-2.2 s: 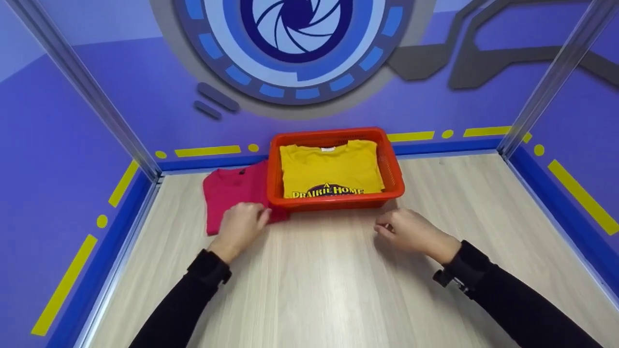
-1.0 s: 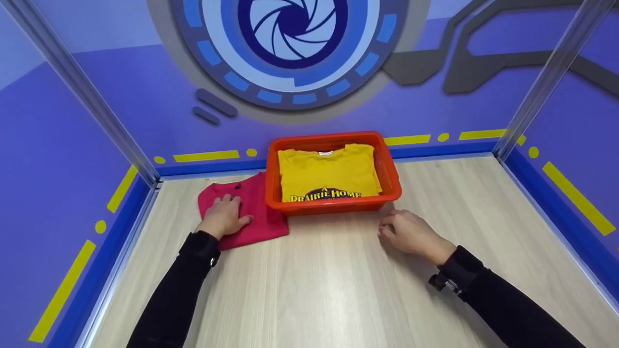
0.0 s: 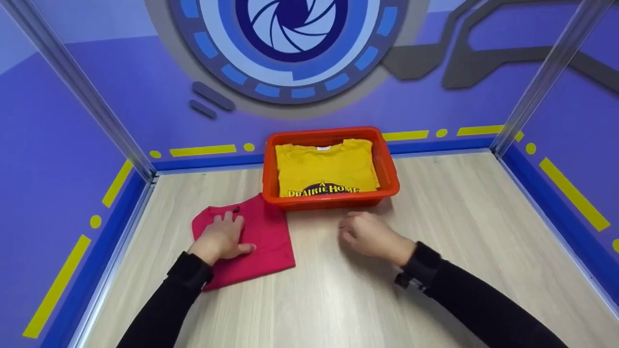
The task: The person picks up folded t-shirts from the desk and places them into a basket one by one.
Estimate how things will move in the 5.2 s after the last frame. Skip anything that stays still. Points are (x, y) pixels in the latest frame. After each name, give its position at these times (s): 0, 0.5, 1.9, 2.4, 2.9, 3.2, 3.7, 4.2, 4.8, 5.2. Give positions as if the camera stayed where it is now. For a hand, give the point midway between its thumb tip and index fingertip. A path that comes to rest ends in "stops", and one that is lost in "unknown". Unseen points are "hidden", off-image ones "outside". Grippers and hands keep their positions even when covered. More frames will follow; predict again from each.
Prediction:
folded red t-shirt: (246, 241) (247, 242) (308, 251) (338, 249) (346, 246) (347, 246) stops
left hand: (252, 239) (234, 238) (291, 244) (307, 249) (307, 228) (311, 232) (312, 231) (312, 228) (314, 226) (316, 226)
right hand: (342, 235) (270, 233) (336, 247) (365, 242) (377, 223) (374, 231) (374, 227) (377, 225) (375, 223) (372, 222)

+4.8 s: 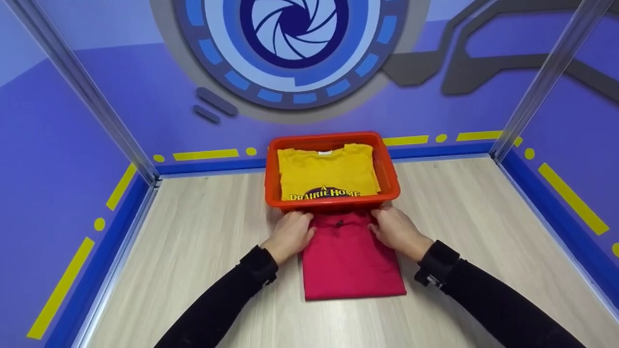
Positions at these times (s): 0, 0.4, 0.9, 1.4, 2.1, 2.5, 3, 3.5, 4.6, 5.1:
folded red t-shirt: (350, 253) (350, 254) (351, 254) (344, 222) (338, 182) (336, 177) (334, 175) (332, 176) (331, 172) (329, 170)
left hand: (315, 229) (318, 230) (316, 229) (308, 205) (303, 161) (302, 149) (302, 148) (301, 158) (307, 167) (319, 178)
right hand: (375, 227) (373, 226) (375, 222) (380, 201) (383, 156) (373, 143) (364, 142) (362, 155) (357, 163) (354, 179)

